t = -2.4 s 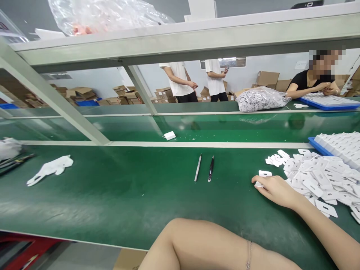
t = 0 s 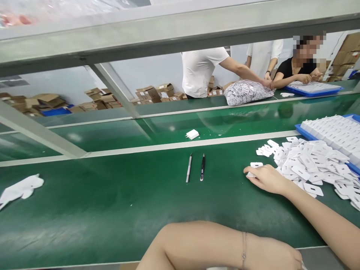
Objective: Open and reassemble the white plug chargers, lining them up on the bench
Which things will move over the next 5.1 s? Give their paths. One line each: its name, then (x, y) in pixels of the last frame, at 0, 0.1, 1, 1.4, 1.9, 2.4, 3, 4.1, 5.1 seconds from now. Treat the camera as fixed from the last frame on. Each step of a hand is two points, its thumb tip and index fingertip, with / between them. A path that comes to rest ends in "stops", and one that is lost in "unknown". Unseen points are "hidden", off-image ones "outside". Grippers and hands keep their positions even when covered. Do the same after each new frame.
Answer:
white plug charger: (192, 134) (192, 134) (192, 134) (215, 130) (228, 143) (234, 170) (233, 167) (237, 168) (238, 171)
white slotted charger cover plate: (250, 175) (256, 164) (257, 164) (237, 179) (243, 167) (248, 161) (243, 168) (242, 169) (242, 176)
right hand: (249, 175)/(246, 175) (252, 166)/(248, 167) (248, 164)/(250, 169) (239, 182)/(234, 180) (248, 168)/(236, 162) (251, 164)/(241, 159) (244, 163)/(238, 163) (241, 172)/(236, 165) (241, 179)/(235, 160)

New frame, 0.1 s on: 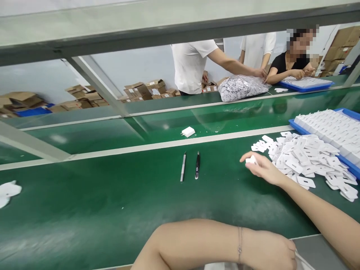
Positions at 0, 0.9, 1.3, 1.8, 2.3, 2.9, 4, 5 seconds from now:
white plug charger: (188, 132) (188, 132) (210, 127) (223, 140) (229, 167) (228, 164) (232, 164) (233, 168)
white slotted charger cover plate: (251, 160) (252, 160) (232, 176) (238, 163) (243, 158) (238, 165) (237, 166) (237, 173)
right hand: (246, 162)/(243, 164) (243, 160)/(245, 166) (234, 179)/(230, 177) (243, 165)/(231, 159) (246, 160)/(236, 155) (239, 160)/(233, 160) (236, 169)/(231, 162) (236, 176)/(230, 157)

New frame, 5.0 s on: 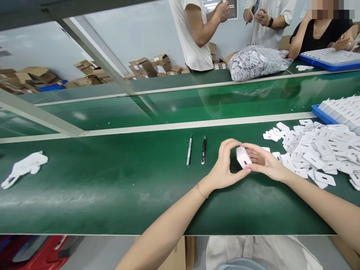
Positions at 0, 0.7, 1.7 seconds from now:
left hand: (250, 168)/(244, 147) (243, 165)/(241, 145) (245, 159)/(242, 146)
right hand: (246, 166)/(239, 145) (247, 165)/(239, 149) (246, 163)/(240, 154)

